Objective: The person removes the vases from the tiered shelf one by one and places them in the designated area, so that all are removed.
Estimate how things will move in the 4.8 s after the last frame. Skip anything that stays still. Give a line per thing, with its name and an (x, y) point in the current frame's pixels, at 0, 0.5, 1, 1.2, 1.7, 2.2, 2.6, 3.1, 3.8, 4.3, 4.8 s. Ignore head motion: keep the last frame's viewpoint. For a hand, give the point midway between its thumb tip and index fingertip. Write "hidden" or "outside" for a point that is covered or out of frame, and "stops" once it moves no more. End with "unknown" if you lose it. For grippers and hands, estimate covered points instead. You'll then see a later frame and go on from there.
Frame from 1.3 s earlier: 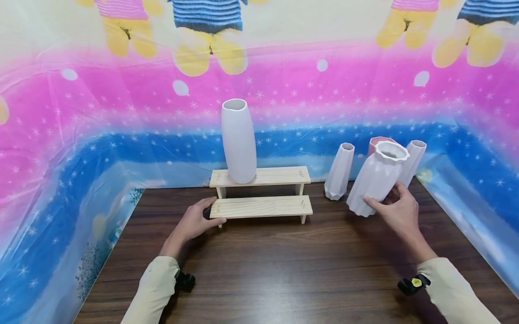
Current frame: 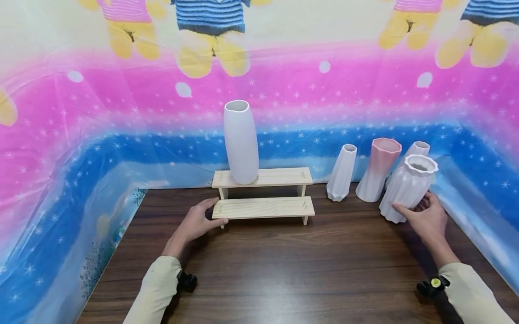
right hand: (395, 194) (396, 195) (399, 196) (401, 198) (398, 205) (372, 195) (349, 184) (322, 177) (298, 158) (281, 150) (262, 147)

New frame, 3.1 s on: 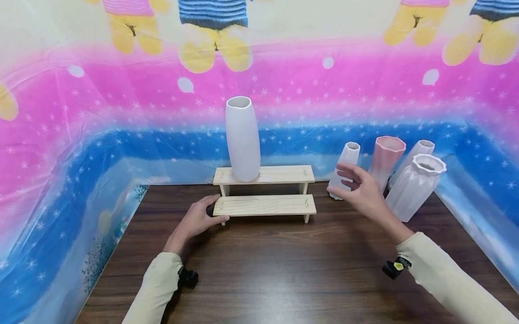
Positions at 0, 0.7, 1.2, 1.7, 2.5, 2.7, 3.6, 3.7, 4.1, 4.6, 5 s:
tall smooth white vase: (242, 140) (242, 140) (242, 140) (242, 140) (243, 139) (243, 140) (260, 137) (263, 137) (280, 137) (299, 145) (316, 153)
right hand: (324, 175) (300, 156) (283, 147) (264, 144) (241, 144) (240, 145) (254, 144) (258, 143) (273, 146) (290, 152) (306, 161)

